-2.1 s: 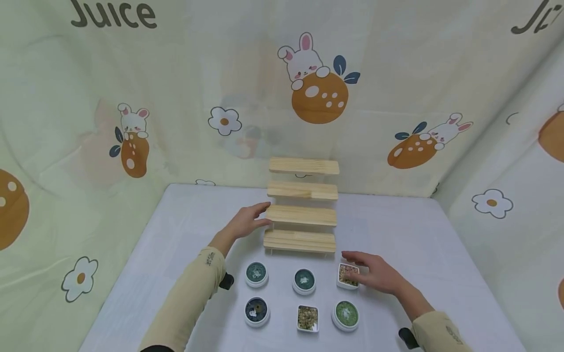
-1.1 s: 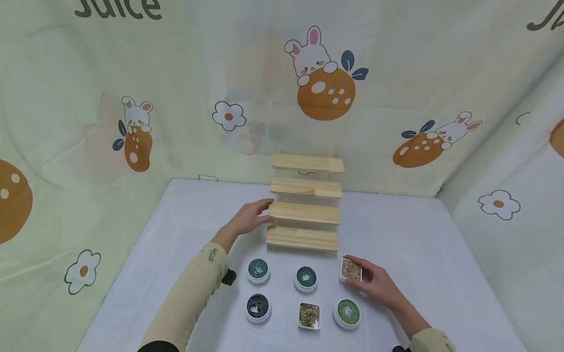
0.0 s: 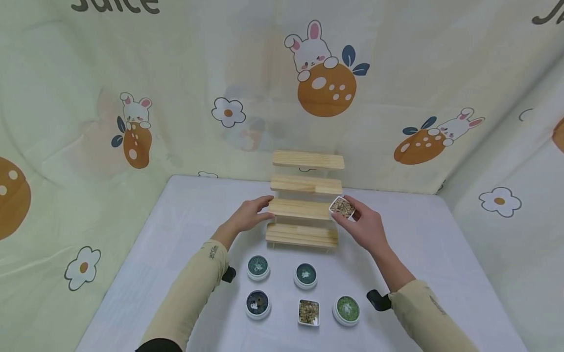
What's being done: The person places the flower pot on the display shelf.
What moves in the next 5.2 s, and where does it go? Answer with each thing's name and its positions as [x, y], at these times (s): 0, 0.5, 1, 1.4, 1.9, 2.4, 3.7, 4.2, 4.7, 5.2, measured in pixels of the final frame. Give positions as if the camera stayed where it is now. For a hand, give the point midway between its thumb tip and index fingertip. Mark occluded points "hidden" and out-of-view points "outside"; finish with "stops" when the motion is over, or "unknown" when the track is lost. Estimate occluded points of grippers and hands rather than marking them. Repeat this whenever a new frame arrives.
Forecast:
square white pot with tan pebbles: [342, 208] [328, 188] [318, 175] [311, 167] [309, 164] [304, 157] [294, 151] stops
right hand: [346, 204] [333, 185] [322, 172] [316, 164] [314, 161] [309, 155] [298, 151] [298, 148] [306, 155] [317, 171]

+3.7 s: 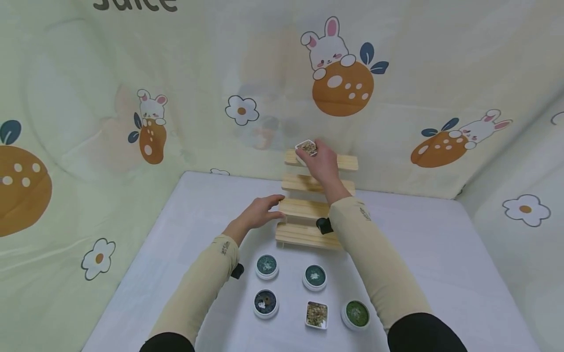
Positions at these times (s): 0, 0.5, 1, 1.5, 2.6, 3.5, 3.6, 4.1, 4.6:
right hand: [311, 151] [311, 148] [319, 155] [330, 171] [322, 231] [319, 252] [319, 254] [318, 266] [318, 269]

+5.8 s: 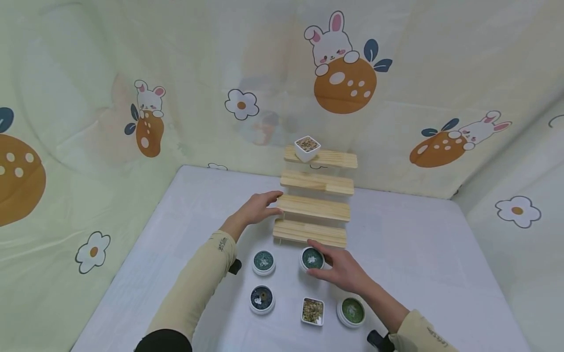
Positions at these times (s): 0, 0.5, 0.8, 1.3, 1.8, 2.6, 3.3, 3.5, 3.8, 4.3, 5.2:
round white pot with teal top: [312, 259] [330, 221] [345, 197] [352, 175] [350, 167] [344, 156] [340, 155] stops
right hand: [316, 252] [335, 215] [350, 191] [357, 171] [355, 162] [350, 152] [347, 149] [346, 149] [346, 148] [346, 148] [364, 173]

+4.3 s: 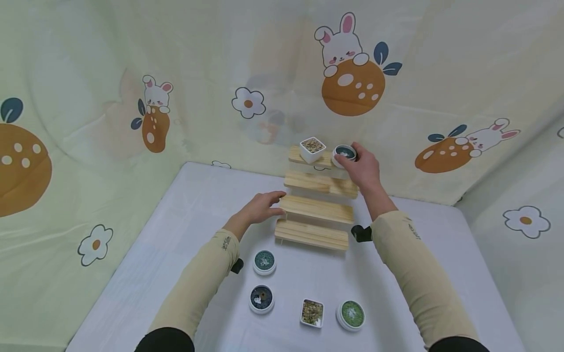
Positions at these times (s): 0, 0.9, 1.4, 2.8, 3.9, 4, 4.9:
round white pot with green top: [351, 315] [351, 315] [351, 315] [351, 315] [352, 315] [352, 315] [346, 261]
right hand: [352, 150] [370, 175] [373, 201] [364, 288] [355, 305] [354, 304] [350, 254]

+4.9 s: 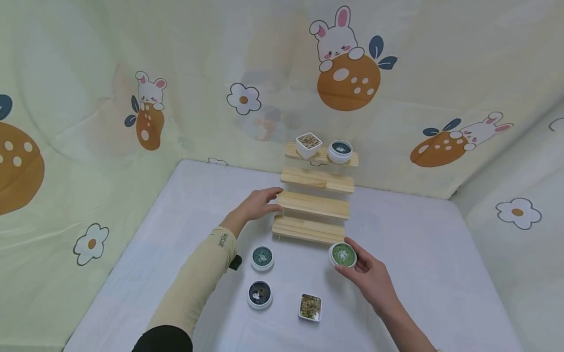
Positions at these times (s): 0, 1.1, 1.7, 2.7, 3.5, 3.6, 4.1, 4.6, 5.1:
round white pot with green top: [343, 255] [328, 199] [321, 184] [306, 174] stops
right hand: [347, 249] [334, 195] [327, 179] [314, 170] [311, 170] [312, 170] [325, 178] [335, 205] [331, 237]

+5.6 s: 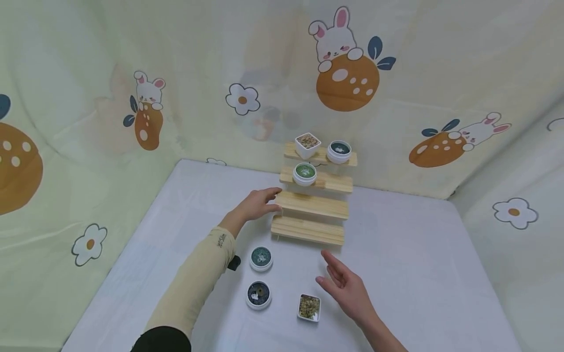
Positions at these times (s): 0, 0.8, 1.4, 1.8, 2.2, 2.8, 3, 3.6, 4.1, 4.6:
square white pot with olive-brown pebbles: [308, 308] [308, 308] [308, 307] [308, 306] [315, 288] [338, 234] [346, 220] [349, 196] [348, 183] [342, 177]
right hand: [328, 260] [318, 295] [316, 298] [315, 297] [322, 280] [345, 230] [353, 215] [357, 191] [357, 179] [350, 173]

